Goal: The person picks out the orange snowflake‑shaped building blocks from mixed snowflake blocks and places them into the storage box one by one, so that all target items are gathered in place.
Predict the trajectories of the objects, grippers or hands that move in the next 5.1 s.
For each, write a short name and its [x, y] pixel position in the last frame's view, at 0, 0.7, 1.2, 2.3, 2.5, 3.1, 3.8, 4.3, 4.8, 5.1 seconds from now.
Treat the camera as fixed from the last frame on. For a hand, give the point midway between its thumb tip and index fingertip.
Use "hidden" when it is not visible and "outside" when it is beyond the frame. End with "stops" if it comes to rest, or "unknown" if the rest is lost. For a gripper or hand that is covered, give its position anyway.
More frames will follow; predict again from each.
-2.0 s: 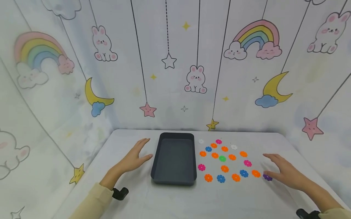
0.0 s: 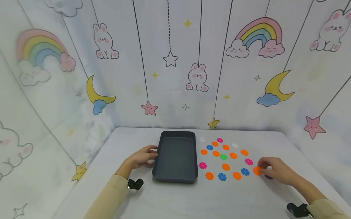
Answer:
orange snowflake block: [257, 171] [241, 158] [223, 158] [192, 158] [188, 159] [176, 163] [164, 166] stops
right hand: [260, 171] [244, 158] [226, 157] [195, 157] [190, 158] [178, 162] [166, 165] [164, 167] [166, 165] [170, 165]

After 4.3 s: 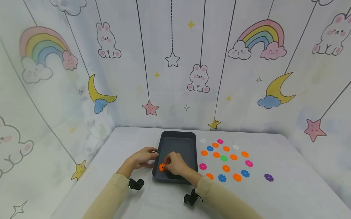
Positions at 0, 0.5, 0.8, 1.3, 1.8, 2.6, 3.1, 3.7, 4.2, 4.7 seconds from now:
right hand: [165, 167] [166, 165] [171, 166] [189, 164] [218, 157] [242, 152] [247, 153] stops

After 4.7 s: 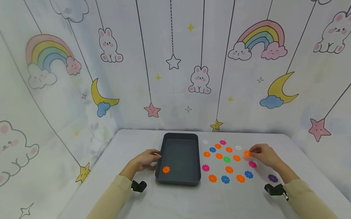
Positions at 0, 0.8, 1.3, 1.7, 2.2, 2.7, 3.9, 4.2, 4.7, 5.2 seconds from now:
orange snowflake block: [247, 154] [235, 153] [222, 156] [214, 158] [202, 160] [190, 163] [177, 166] stops
right hand: [251, 154] [238, 154] [225, 156] [217, 158] [205, 159] [193, 162] [179, 165] [179, 165] [179, 164] [193, 160]

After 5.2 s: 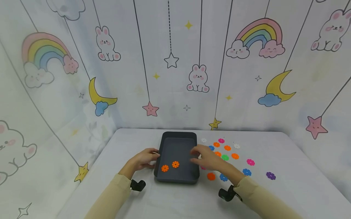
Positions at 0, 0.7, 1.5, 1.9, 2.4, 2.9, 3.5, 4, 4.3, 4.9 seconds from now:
orange snowflake block: [235, 156] [235, 156] [235, 155] [235, 155] [231, 155] [220, 154] [201, 157] [188, 161] [185, 164] [184, 170]
right hand: [192, 159] [228, 150] [237, 156] [237, 156] [233, 155] [222, 154] [203, 156] [189, 160] [185, 163] [184, 169]

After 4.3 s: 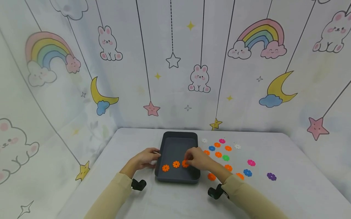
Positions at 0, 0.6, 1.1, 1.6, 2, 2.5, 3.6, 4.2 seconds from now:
orange snowflake block: [185, 164] [185, 170] stops
orange snowflake block: [228, 148] [228, 148] [228, 148] [228, 148] [228, 148] [228, 148] [227, 149] [215, 148]
right hand: [186, 162] [184, 169] [188, 163] [211, 154] [227, 145] [232, 149] [230, 149] [216, 148]

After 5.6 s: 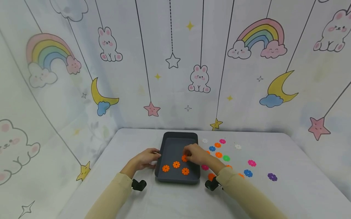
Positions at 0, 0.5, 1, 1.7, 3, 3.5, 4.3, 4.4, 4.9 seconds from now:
orange snowflake block: [218, 145] [218, 145] [218, 145] [218, 145] [218, 145] [213, 142] [180, 147] [178, 149] [172, 156]
right hand: [185, 158] [186, 157] [198, 153] [221, 146] [223, 145] [217, 142] [184, 147] [181, 149] [174, 155]

